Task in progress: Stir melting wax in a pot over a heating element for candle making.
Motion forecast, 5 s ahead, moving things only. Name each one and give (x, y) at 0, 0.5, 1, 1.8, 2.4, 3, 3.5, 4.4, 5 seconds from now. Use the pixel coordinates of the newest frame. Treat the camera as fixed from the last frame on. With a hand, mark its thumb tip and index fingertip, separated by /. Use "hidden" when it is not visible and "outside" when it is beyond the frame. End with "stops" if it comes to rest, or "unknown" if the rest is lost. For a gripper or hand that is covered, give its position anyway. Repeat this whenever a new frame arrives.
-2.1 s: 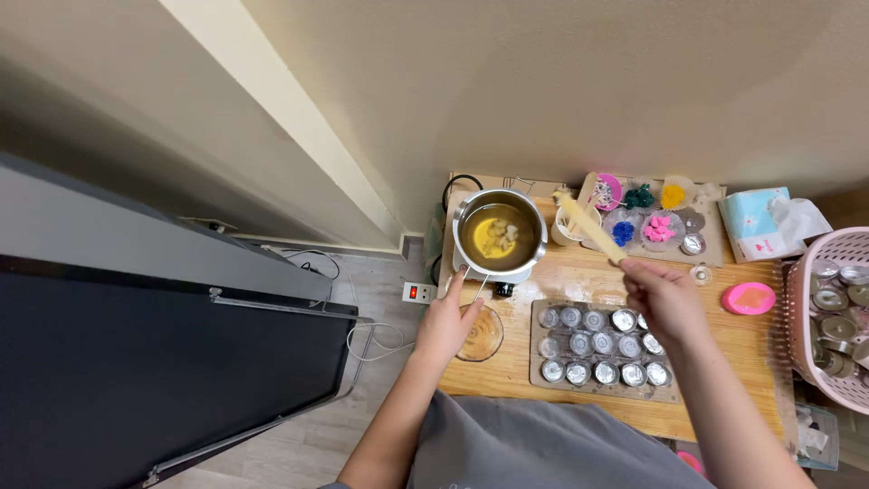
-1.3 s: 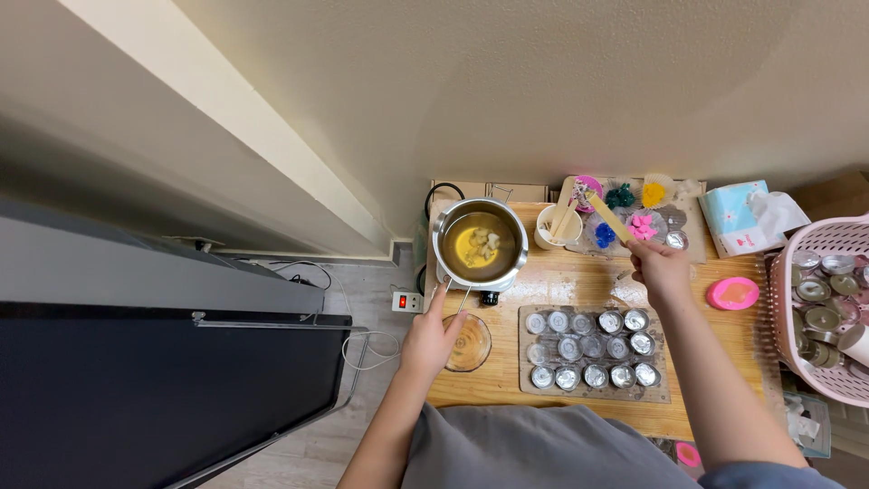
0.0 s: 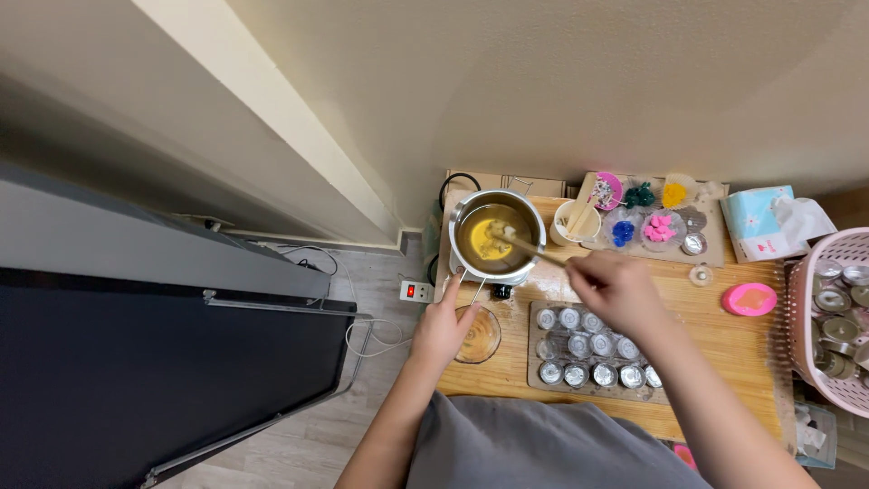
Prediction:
flat wooden stirring stick: (532, 250) (509, 251) (510, 257) (508, 255) (507, 256) (507, 264) stops
right hand: (574, 268)/(574, 263) (540, 271)/(539, 263) (541, 273)/(541, 266) (538, 267)/(537, 263) (537, 269)/(535, 263) (543, 269)/(542, 267) (552, 266)/(547, 272) (555, 277)/(544, 283) (557, 278)/(545, 285)

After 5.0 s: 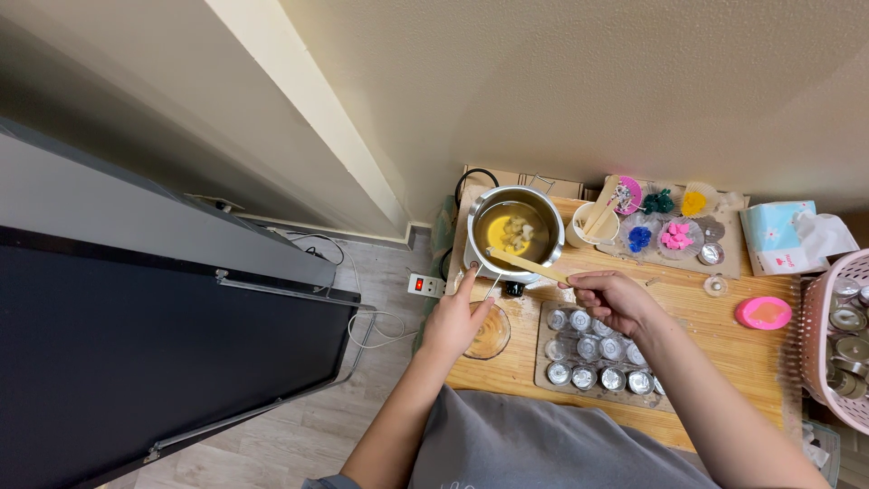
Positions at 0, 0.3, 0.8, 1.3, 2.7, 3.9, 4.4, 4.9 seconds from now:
flat wooden stirring stick: (528, 266) (536, 261) (645, 224) (660, 223) (539, 259) (534, 250) (530, 260) (524, 263)
right hand: (574, 279)/(561, 286) (582, 277)/(571, 284) (691, 255)/(676, 261) (689, 245)/(682, 248) (564, 270)/(566, 265) (556, 264)/(559, 260) (551, 272)/(552, 267) (563, 274)/(561, 271)

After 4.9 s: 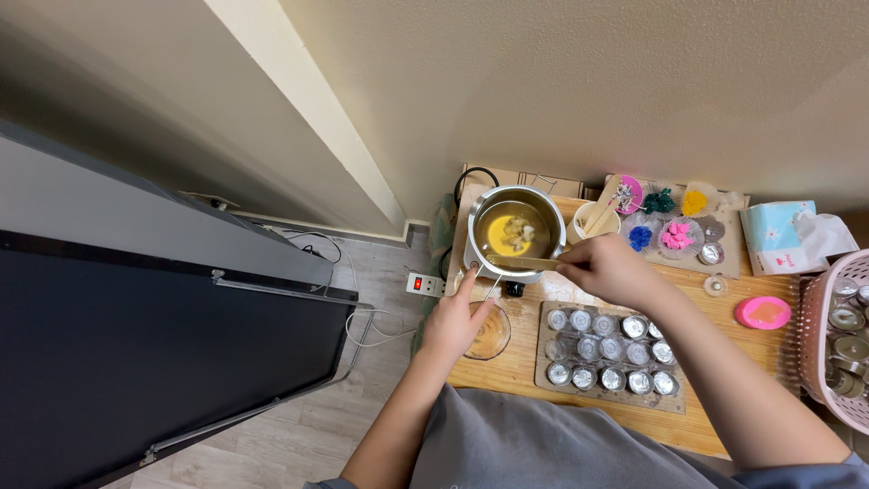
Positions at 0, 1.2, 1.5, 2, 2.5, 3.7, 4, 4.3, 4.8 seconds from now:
right hand: (562, 272)/(561, 270) (559, 286)/(551, 289) (565, 289)/(557, 294) (568, 293)/(559, 293) (566, 291)/(557, 292) (542, 275)/(538, 270) (542, 279)/(536, 273) (548, 283)/(545, 282) (552, 289)/(550, 290)

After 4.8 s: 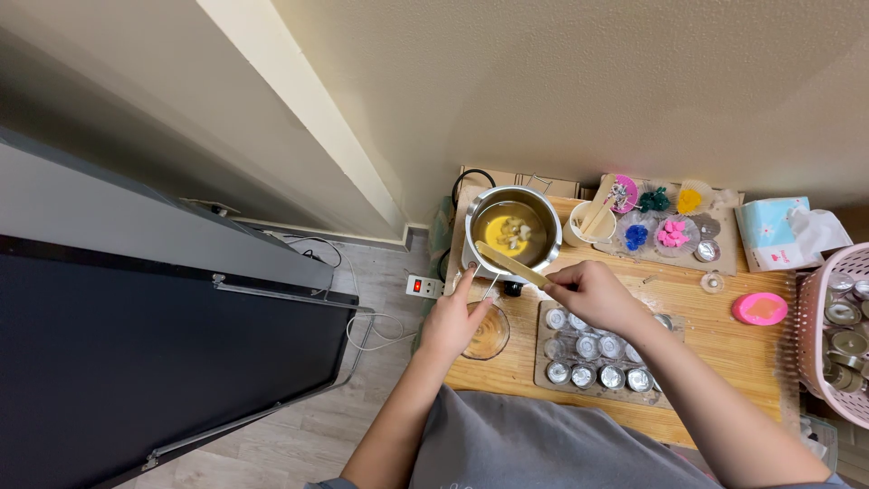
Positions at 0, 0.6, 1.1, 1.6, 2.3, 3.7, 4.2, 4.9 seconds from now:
flat wooden stirring stick: (513, 265) (516, 265) (515, 264) (514, 264) (515, 265) (635, 236) (650, 220) (658, 200)
left hand: (491, 301)/(470, 265) (491, 301)/(469, 265) (488, 289)/(456, 253) (487, 276)/(466, 244) (496, 272)/(476, 242) (465, 277)/(452, 259) (487, 310)/(468, 283) (490, 305)/(483, 294)
right hand: (549, 289)/(548, 290) (554, 291)/(541, 294) (555, 291)/(541, 294) (555, 291)/(543, 296) (555, 292)/(544, 296) (672, 277)/(654, 278) (671, 249)/(661, 249) (693, 231)/(695, 234)

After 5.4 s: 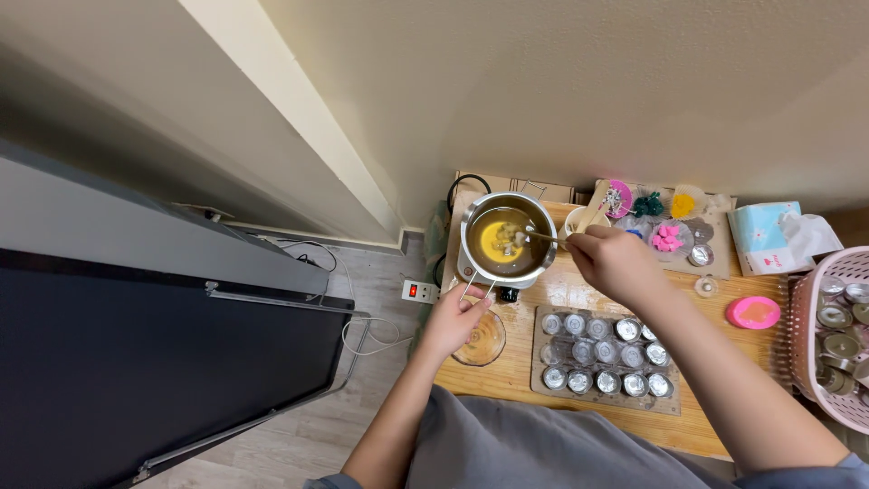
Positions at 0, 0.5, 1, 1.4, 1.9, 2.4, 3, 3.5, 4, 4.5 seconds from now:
flat wooden stirring stick: (545, 238) (529, 241) (530, 251) (526, 258) (517, 259) (517, 259) (513, 257) (524, 243) (521, 246) (510, 257)
right hand: (571, 250)/(571, 243) (556, 246)/(558, 242) (555, 253)/(557, 249) (555, 259)/(557, 253) (549, 261)/(550, 256) (561, 261)/(555, 262) (561, 266)/(554, 271) (567, 256)/(560, 256) (545, 252)/(546, 247) (544, 263)/(544, 259)

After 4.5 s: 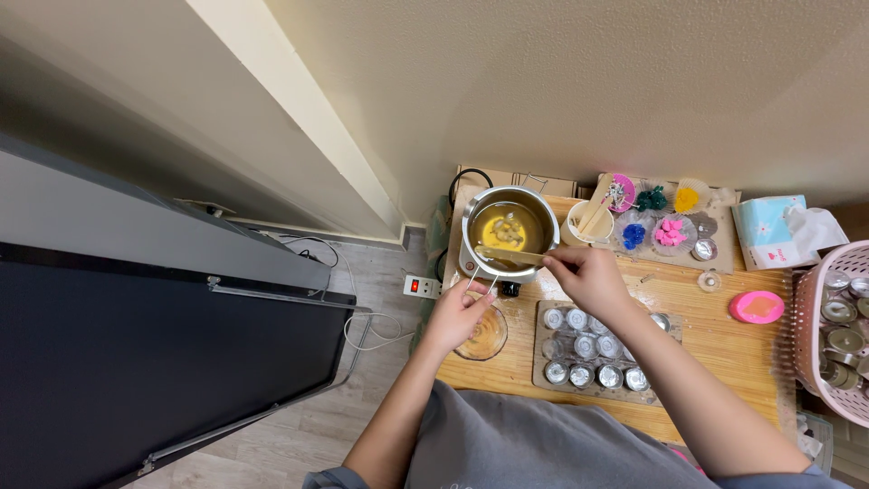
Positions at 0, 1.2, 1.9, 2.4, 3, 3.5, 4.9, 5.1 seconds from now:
right hand: (548, 262)/(548, 257) (560, 269)/(555, 274) (543, 254)/(543, 251) (541, 261)/(541, 258) (553, 264)/(556, 261) (552, 267)/(554, 264) (557, 283)/(552, 275) (563, 276)/(561, 273)

